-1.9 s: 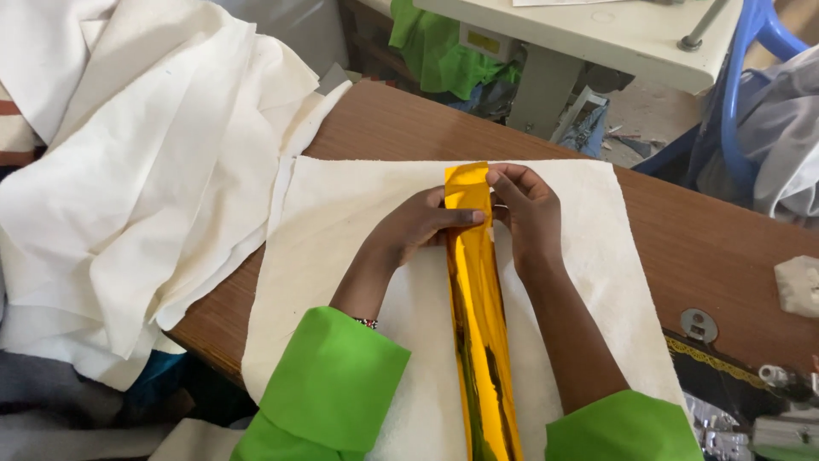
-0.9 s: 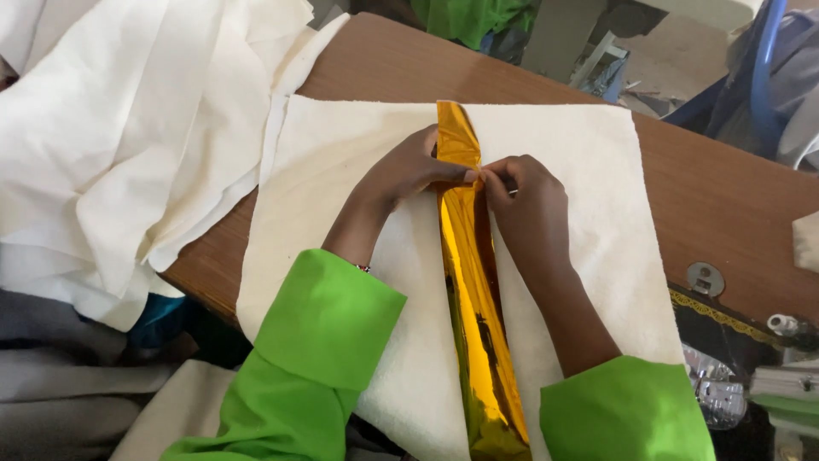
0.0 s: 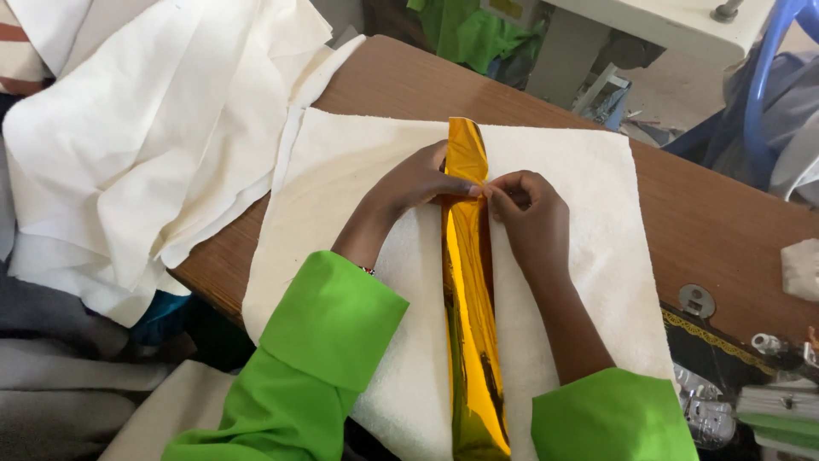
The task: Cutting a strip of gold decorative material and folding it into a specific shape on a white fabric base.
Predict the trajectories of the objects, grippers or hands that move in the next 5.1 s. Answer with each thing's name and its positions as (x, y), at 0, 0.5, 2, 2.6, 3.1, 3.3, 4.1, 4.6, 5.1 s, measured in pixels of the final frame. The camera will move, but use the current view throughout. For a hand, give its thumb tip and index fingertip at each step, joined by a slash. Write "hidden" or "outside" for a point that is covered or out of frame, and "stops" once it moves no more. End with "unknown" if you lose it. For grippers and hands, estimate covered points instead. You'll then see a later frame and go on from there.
gold foil strip: (472, 292) (471, 290) (458, 288) (460, 289) (453, 279) (450, 279) (465, 294) (454, 300) (445, 302)
left hand: (485, 194)/(476, 151) (487, 200)/(479, 157) (478, 194)/(475, 162) (480, 194)/(478, 168) (457, 137)/(446, 119) (451, 125)/(443, 115) (507, 175)/(512, 156) (497, 185)/(508, 166) (494, 187)/(510, 169)
right hand: (488, 186)/(491, 191) (497, 177)/(499, 182) (710, 239)/(726, 236) (683, 224)/(702, 249) (690, 215)/(697, 242) (572, 199)/(566, 209) (507, 158)/(509, 157) (530, 166)/(514, 168) (517, 173)/(506, 177)

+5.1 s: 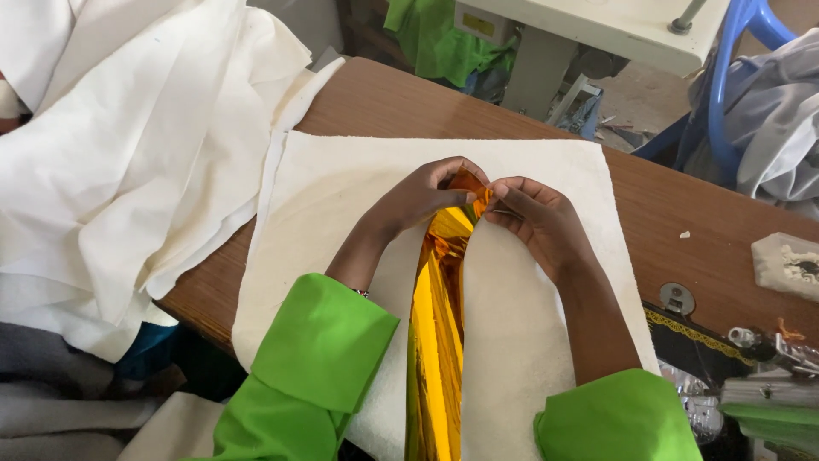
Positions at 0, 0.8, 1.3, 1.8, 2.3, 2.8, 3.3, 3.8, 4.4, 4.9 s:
gold foil strip: (438, 315) (433, 316) (433, 316) (431, 318) (431, 316) (421, 316) (413, 312) stops
left hand: (478, 200)/(492, 182) (471, 200)/(490, 182) (471, 202)/(490, 183) (473, 203)/(491, 183) (474, 202)/(489, 181) (477, 199)/(474, 169) (480, 188)/(475, 182) (485, 189)/(479, 187) (481, 186)/(478, 189) (478, 182)/(477, 187)

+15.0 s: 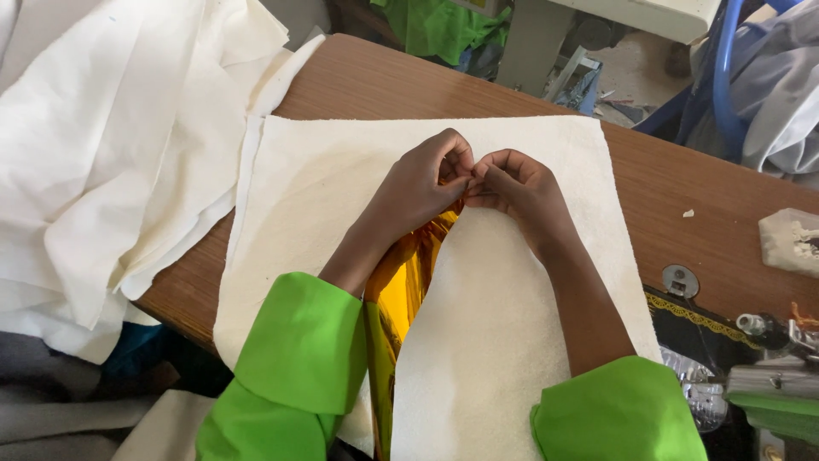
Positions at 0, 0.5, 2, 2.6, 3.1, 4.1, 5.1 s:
left hand: (471, 179)/(472, 170) (470, 178)/(471, 169) (481, 176)/(475, 169) (476, 168)/(475, 168) (479, 173)/(476, 169) (477, 165)/(485, 143) (473, 176)/(482, 162)

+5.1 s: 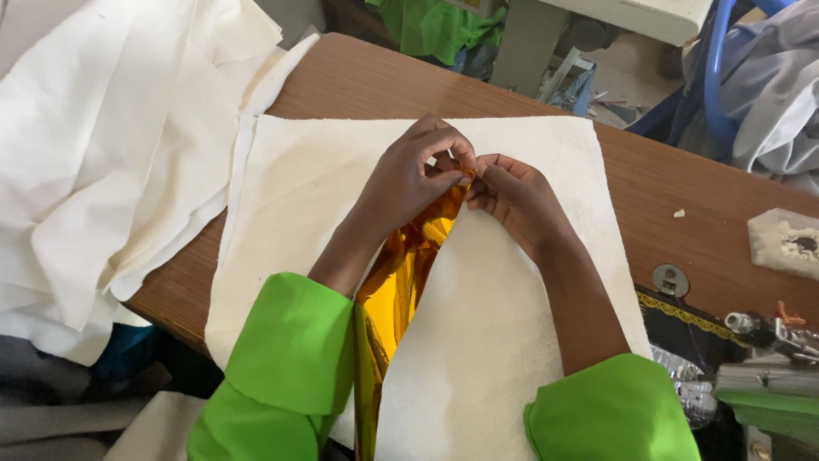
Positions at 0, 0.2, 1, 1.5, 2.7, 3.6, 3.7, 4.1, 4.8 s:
left hand: (466, 175)/(474, 162) (465, 177)/(472, 162) (470, 174)/(468, 169) (459, 173)/(450, 149) (476, 189)/(480, 163) (466, 172)/(462, 158) (465, 173)/(461, 161) (461, 171)/(456, 160) (470, 165)/(464, 154)
right hand: (477, 167)/(467, 171) (477, 170)/(467, 173) (477, 173)/(469, 175) (483, 170)/(474, 173) (477, 180)/(464, 182) (470, 165)/(468, 158) (469, 168)/(470, 161) (466, 164)/(472, 163) (476, 157)/(482, 155)

